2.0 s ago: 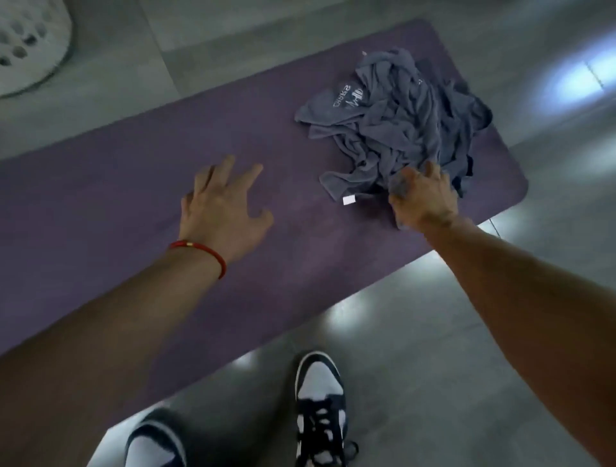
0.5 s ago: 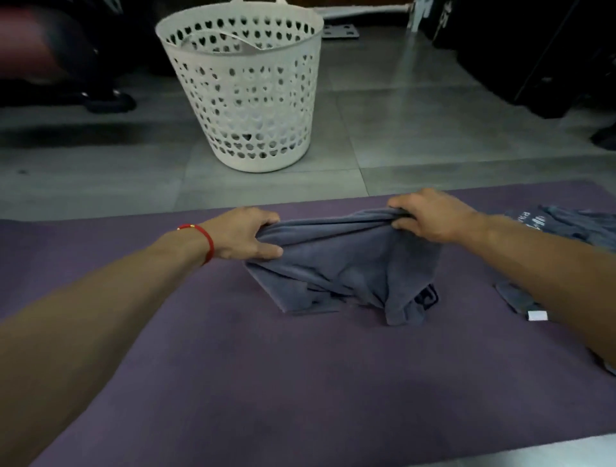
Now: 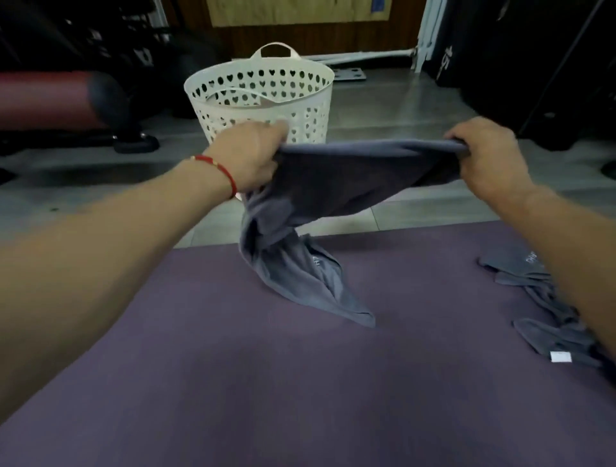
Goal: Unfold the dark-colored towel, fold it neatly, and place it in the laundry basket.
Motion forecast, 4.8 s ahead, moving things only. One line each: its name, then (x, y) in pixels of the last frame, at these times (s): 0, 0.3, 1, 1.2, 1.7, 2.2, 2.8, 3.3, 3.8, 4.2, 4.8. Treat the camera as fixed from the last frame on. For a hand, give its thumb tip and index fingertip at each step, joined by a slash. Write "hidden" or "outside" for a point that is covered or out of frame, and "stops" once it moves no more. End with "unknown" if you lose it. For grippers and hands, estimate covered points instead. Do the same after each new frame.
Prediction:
dark gray towel with white logo: (313, 197) (349, 290) (362, 308) (376, 329) (387, 348) (395, 343) (402, 337) (399, 334) (398, 338) (404, 338) (398, 338)
left hand: (273, 157)/(275, 142) (326, 341)/(334, 321) (324, 383)/(336, 382) (353, 425)/(360, 419) (426, 283)/(418, 281) (439, 258)/(430, 262) (442, 250)/(437, 249) (418, 275)/(422, 271) (420, 269)/(422, 268) (408, 272)/(414, 267) (310, 286)/(309, 270)
right hand: (465, 153)/(450, 145) (475, 316)/(443, 299) (472, 363)/(490, 353) (515, 401)/(531, 396) (523, 381)/(524, 384) (539, 417)/(536, 420) (555, 418)/(554, 421) (497, 419)/(511, 418) (506, 423)/(508, 425) (497, 417)/(504, 418) (453, 395)/(468, 375)

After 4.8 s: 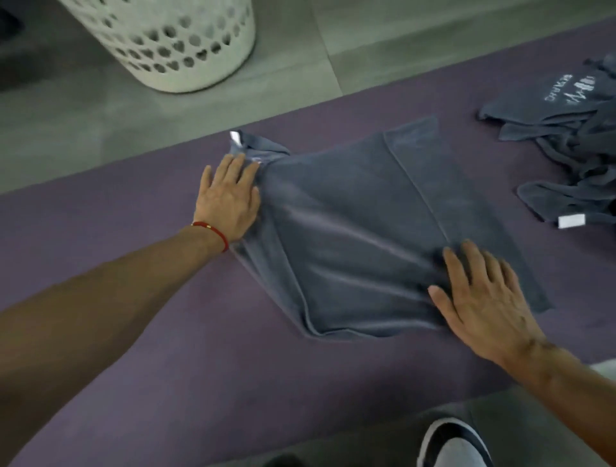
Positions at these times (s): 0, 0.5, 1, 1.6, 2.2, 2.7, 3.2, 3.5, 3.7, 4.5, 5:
dark gray towel with white logo: (371, 236) (357, 252) (327, 220) (336, 271) (247, 297) (235, 305) (224, 306) (256, 296) (276, 293) (251, 289) (267, 283)
left hand: (254, 191)/(251, 169) (235, 260)/(228, 233) (159, 239)/(174, 247) (109, 268)/(114, 244) outside (6, 434)/(13, 441) outside outside/(4, 428) outside (263, 215)/(265, 188) (312, 190)/(303, 193)
right hand: (436, 290)/(455, 263) (235, 176)/(247, 165) (206, 287)/(192, 287) (212, 205)/(221, 198) (40, 238)/outside (98, 252)/(89, 224) (31, 234)/(30, 223) (103, 284)/(80, 267) (192, 279)/(177, 251) (436, 161)/(439, 146) (387, 129)/(406, 130)

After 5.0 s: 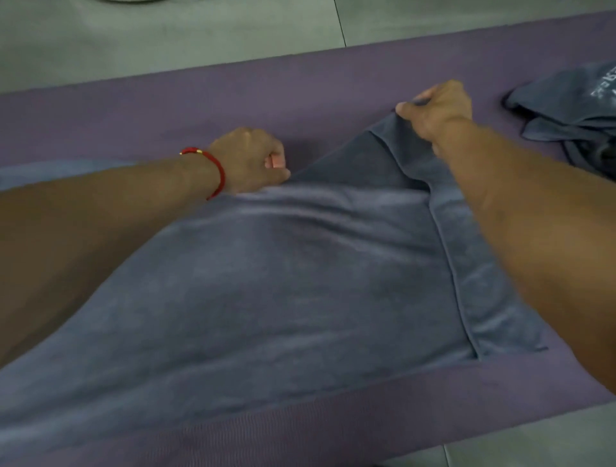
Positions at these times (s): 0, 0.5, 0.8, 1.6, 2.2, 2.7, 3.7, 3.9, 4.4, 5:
dark gray towel with white logo: (221, 284) (248, 274) (218, 249) (197, 269) (187, 257) (173, 273) (133, 276) (125, 280) (138, 258) (153, 263)
left hand: (289, 172)/(276, 173) (303, 133)/(293, 116) (355, 252)/(354, 209) (389, 374)/(404, 324) (381, 278)/(390, 230) (451, 288)/(421, 273) (69, 429)/(65, 428) (58, 441)/(55, 450) outside outside
right hand: (394, 100)/(414, 105) (444, 85)/(458, 92) (452, 147)/(474, 132) (510, 300)/(534, 289) (495, 239)/(504, 243) (445, 232)/(440, 229) (222, 181)/(224, 161) (172, 152)/(177, 140) outside outside

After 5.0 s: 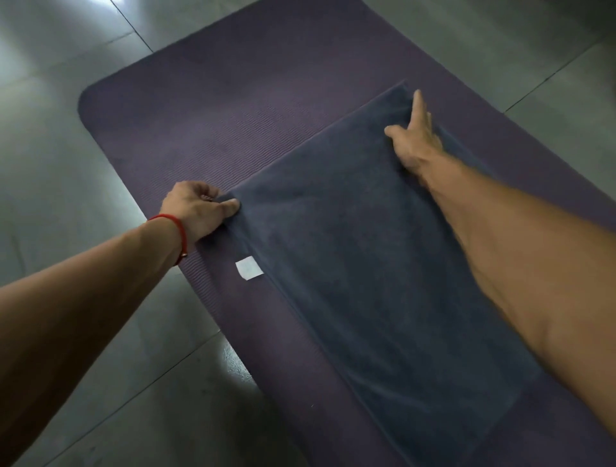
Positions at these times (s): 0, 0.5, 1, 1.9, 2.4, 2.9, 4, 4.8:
dark gray towel with white logo: (385, 265) (399, 255) (413, 261) (394, 270) (421, 233) (423, 231) (429, 216) (396, 187)
left hand: (237, 200)/(224, 205) (240, 221)/(233, 211) (238, 204)/(225, 201) (191, 188)/(212, 199) (351, 88)/(339, 92) (372, 100)/(356, 99) (455, 307)/(485, 273) (379, 235)/(379, 220)
right hand: (388, 130)/(418, 96) (420, 321)/(435, 287) (441, 447)/(479, 465) outside (613, 324)/(602, 334) (593, 300)/(574, 312) (526, 333)/(530, 348) (459, 251)/(466, 238)

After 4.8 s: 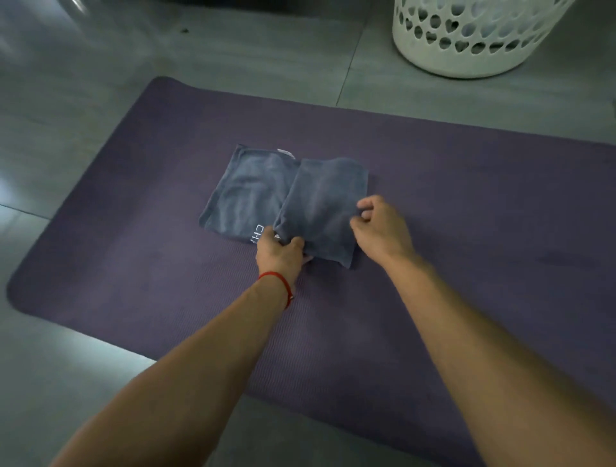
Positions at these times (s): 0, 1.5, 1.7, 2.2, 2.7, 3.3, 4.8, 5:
dark gray towel with white logo: (291, 202) (288, 198) (307, 205) (339, 237) (303, 229) (317, 257) outside hidden
left hand: (302, 241)/(297, 230) (330, 253)/(322, 243) (335, 260)/(334, 265) (351, 287)/(351, 284) (264, 243)/(257, 250) (262, 265)/(254, 247) outside/(597, 108) unknown
right hand: (357, 217)/(358, 205) (350, 178)/(365, 169) (373, 191)/(381, 173) (418, 200)/(420, 185) (332, 198)/(343, 174) (355, 238)/(382, 239) outside unknown

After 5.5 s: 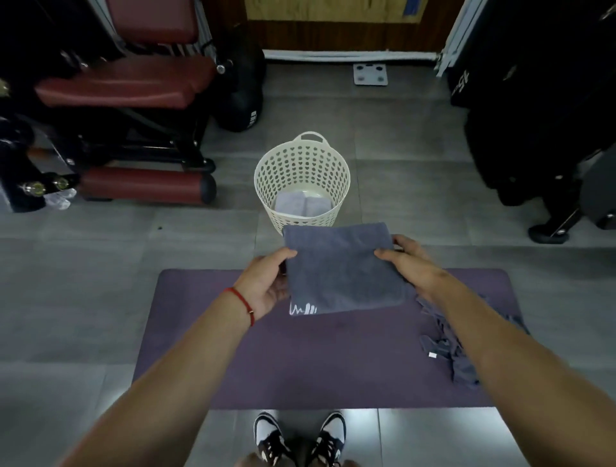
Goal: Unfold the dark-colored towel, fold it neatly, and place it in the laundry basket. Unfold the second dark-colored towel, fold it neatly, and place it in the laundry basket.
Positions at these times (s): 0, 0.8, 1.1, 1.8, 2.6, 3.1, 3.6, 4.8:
dark gray towel with white logo: (342, 268) (327, 163) (331, 153) (317, 204) (317, 210) (316, 201) stops
left hand: (298, 253)/(304, 257) (304, 169)/(306, 171) (322, 168)/(324, 165) (314, 212)/(316, 213) (315, 222)/(303, 215) (305, 176)/(296, 178) (296, 180)/(278, 201) outside
right hand: (375, 251)/(375, 244) (339, 151)/(340, 152) (331, 142)/(331, 141) (318, 195)/(317, 191) (320, 204)/(305, 205) (318, 174)/(303, 168) (311, 181)/(288, 182) (213, 459)/(203, 433)

